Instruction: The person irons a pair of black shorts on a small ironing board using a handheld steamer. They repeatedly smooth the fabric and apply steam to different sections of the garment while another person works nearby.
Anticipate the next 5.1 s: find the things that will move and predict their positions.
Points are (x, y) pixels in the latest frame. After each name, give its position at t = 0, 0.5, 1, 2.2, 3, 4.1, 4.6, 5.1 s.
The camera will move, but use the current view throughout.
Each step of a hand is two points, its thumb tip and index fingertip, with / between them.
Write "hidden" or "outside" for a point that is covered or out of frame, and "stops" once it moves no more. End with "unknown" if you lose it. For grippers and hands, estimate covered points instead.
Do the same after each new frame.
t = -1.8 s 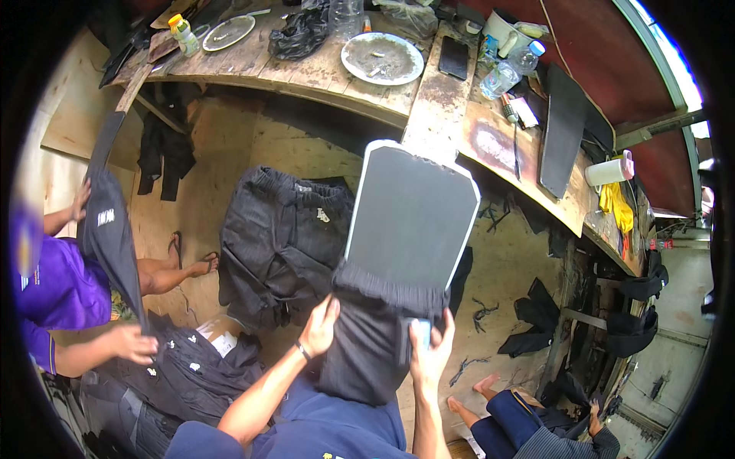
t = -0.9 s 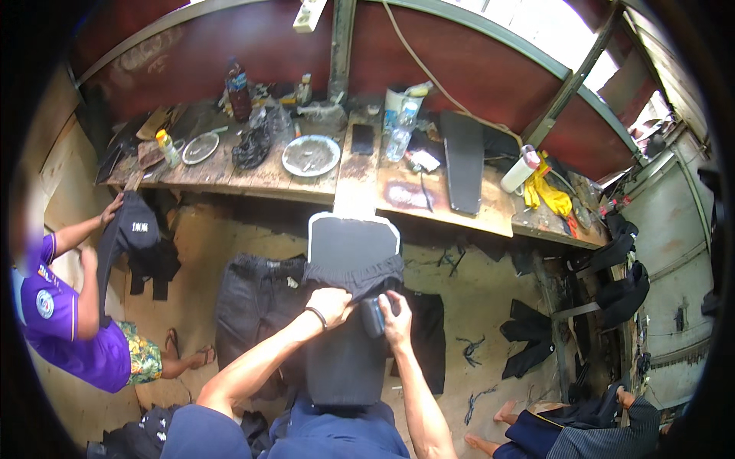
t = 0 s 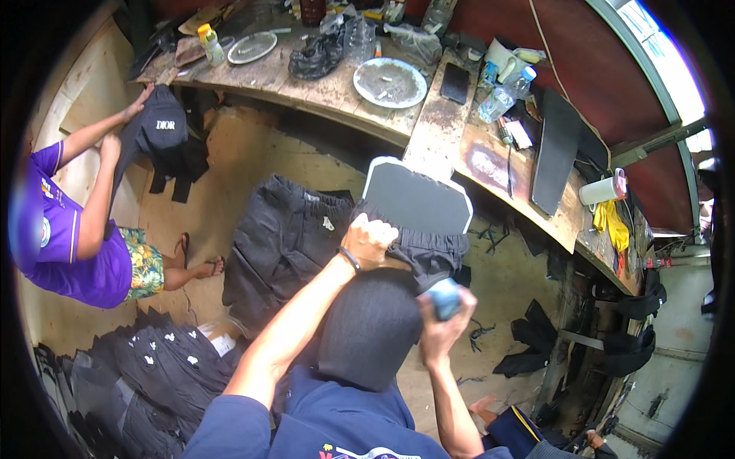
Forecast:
blue handheld steamer: (443, 299) (460, 284) (396, 292) (400, 280) (360, 314) (393, 422) (468, 361) (385, 413)
black shorts: (385, 293) (386, 283) (392, 277) (388, 291) (390, 286) (363, 408) (441, 339) (450, 310)
left hand: (405, 266)/(388, 240) (400, 269)/(372, 253) (416, 250)/(412, 189) (419, 243)/(394, 217) (422, 243)/(397, 214) (333, 415)/(323, 383) (462, 326)/(474, 297) (304, 249)/(304, 229)
right hand: (413, 300)/(446, 291) (444, 280)/(479, 284) (380, 305)/(403, 271) (382, 330)/(388, 295) (357, 334)/(366, 299) (383, 425)/(411, 398) (468, 357)/(490, 354) (392, 398)/(394, 398)

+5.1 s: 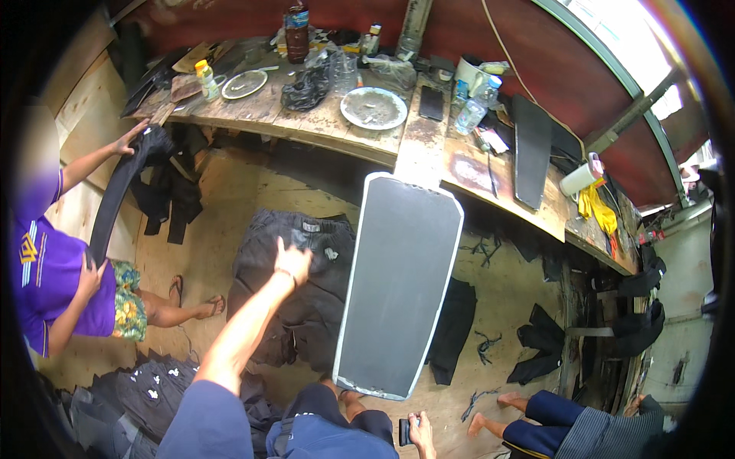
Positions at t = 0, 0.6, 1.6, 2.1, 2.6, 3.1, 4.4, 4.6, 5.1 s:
blue handheld steamer: (405, 431) (419, 421) (436, 359) (433, 374) (444, 337) (445, 334) (364, 359) (367, 347) (371, 353)
black shorts with white DIOR logo: (293, 285) (362, 399) (368, 309) (369, 329) (380, 304) stops
left hand: (306, 274)/(304, 256) (352, 407)/(335, 393) (424, 322)/(428, 285) (342, 352)/(347, 349) (365, 267)/(345, 299) (345, 426)/(343, 429) (418, 285)/(418, 258) (421, 282)/(412, 257) (420, 275)/(411, 253)
right hand: (410, 415)/(413, 415) (397, 409)/(412, 402) (420, 340)/(432, 347) (417, 347)/(428, 353) (435, 304)/(441, 312) (443, 305)/(439, 316) (364, 379)/(370, 346) (365, 355)/(371, 322) (368, 371)/(368, 343)

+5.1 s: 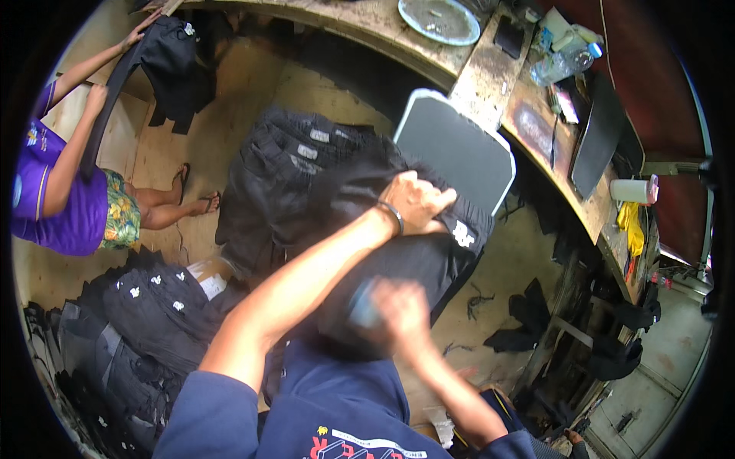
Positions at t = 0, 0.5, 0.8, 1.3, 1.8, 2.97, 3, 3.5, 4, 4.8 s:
blue handheld steamer: (366, 305) (392, 305) (430, 286) (371, 314) (358, 355) (341, 281) (381, 295) (492, 193) (350, 288) (369, 317)
black shorts with white DIOR logo: (390, 247) (394, 248) (390, 248) (394, 244) (400, 245) (423, 309) (421, 306) (408, 258) (412, 252) (420, 248)
left hand: (445, 226)/(442, 197) (442, 223)/(442, 196) (450, 250)/(462, 214) (448, 245)/(436, 211) (450, 243)/(438, 208) (313, 281)/(301, 257) (335, 286)/(311, 252) (436, 222)/(438, 151) (443, 228)/(453, 170) (439, 222)/(435, 149)
right hand: (358, 322)/(366, 295) (386, 310)/(406, 284) (408, 302)/(444, 266) (361, 324)/(382, 297) (349, 348)/(365, 313) (311, 302)/(356, 267) (334, 304)/(393, 274) (471, 185)/(512, 181) (347, 310)/(355, 279) (367, 338)/(373, 302)

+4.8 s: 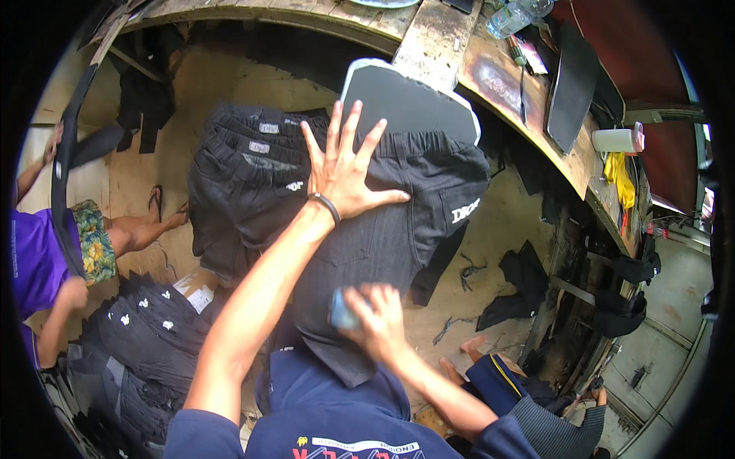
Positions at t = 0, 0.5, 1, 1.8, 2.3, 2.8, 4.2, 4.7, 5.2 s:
blue handheld steamer: (343, 310) (367, 320) (350, 281) (355, 342) (443, 249) (333, 276) (324, 331) (337, 324) (388, 277)
black shorts with white DIOR logo: (385, 229) (382, 233) (381, 239) (305, 293) (358, 240) (369, 218) (366, 226) (361, 229) (355, 231)
left hand: (403, 198)/(385, 120) (402, 198)/(381, 117) (408, 197)/(386, 119) (259, 236)/(258, 224) (397, 237)/(401, 169) (418, 232)/(461, 176) (428, 216)/(451, 157) (424, 239)/(402, 200) (426, 239)/(403, 198)
right hand: (346, 331)/(344, 293) (354, 328)/(362, 289) (333, 302)/(358, 280) (338, 351)/(371, 330) (447, 235)/(431, 231) (317, 277)/(346, 245) (314, 336)/(332, 310) (330, 326)/(347, 296) (367, 290)/(400, 272)

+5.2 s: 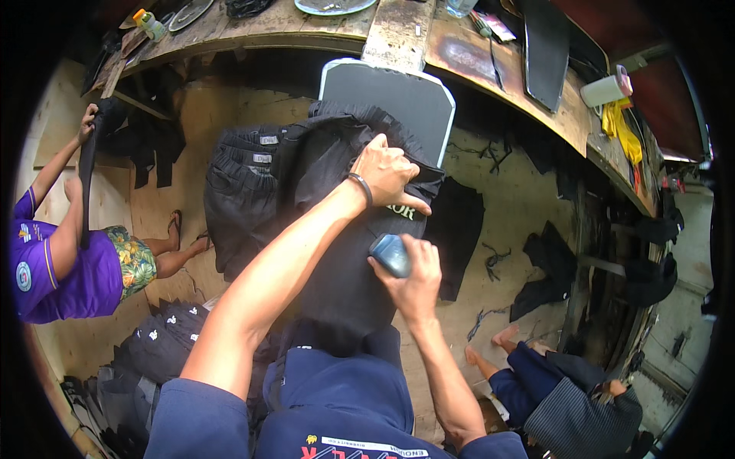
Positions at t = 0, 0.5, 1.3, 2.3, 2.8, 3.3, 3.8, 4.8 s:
blue handheld steamer: (390, 255) (373, 352) (324, 292) (418, 161) (415, 156) (383, 226) (343, 263) (379, 258)
black shorts with white DIOR logo: (356, 218) (366, 232) (375, 255) (372, 224) (366, 212) (372, 226) (377, 215) (378, 222)
left hand: (425, 216)/(397, 181) (359, 162)/(312, 125) (290, 216)/(297, 209) (389, 214)/(357, 196) (365, 172)/(343, 168) (384, 201)/(377, 140) (395, 193)/(371, 111) (392, 193)/(366, 111)
right hand: (372, 271)/(400, 248) (356, 350)/(369, 337) (307, 303)/(345, 240) (394, 166)/(439, 140) (391, 162)/(436, 140) (365, 246)/(397, 200) (342, 285)/(341, 247) (369, 311)/(373, 277)

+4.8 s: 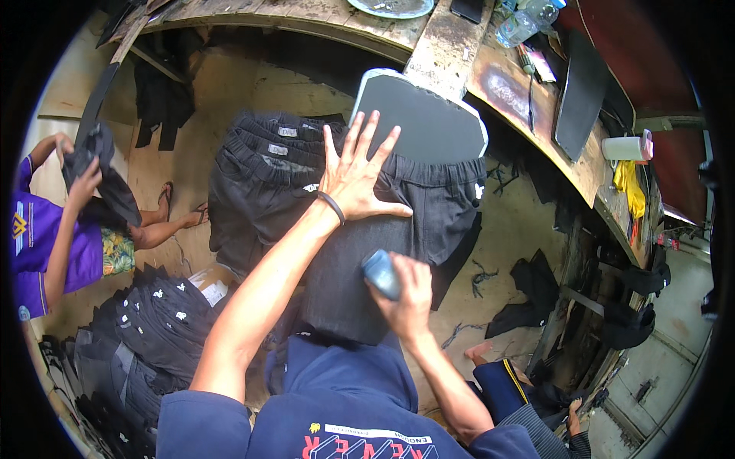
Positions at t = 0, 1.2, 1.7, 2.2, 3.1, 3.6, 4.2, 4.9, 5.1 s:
blue handheld steamer: (382, 274) (380, 343) (389, 334) (428, 410) (401, 363) (381, 371) (412, 347) (396, 300) (399, 292)
black shorts with white DIOR logo: (385, 235) (380, 246) (360, 303) (450, 390) (459, 265) stops
black shorts with small white logo: (262, 197) (262, 197) (262, 197) (262, 197) (262, 197) (275, 248) (351, 339) (356, 239) (353, 242)
left hand: (406, 214)/(399, 128) (347, 215)/(339, 190) (318, 294)/(310, 264) (417, 379)/(452, 360) (283, 234)/(275, 213) (296, 282)/(292, 275) (333, 317)/(308, 295) (405, 263)/(426, 212) (401, 257)/(425, 215)
right hand: (364, 322)/(375, 293) (365, 349)/(388, 322) (382, 333)/(395, 300) (427, 408)/(442, 394) (404, 346)/(405, 349) (385, 352)/(382, 350) (393, 329)/(411, 320) (397, 266)/(439, 254) (400, 254)/(437, 250)

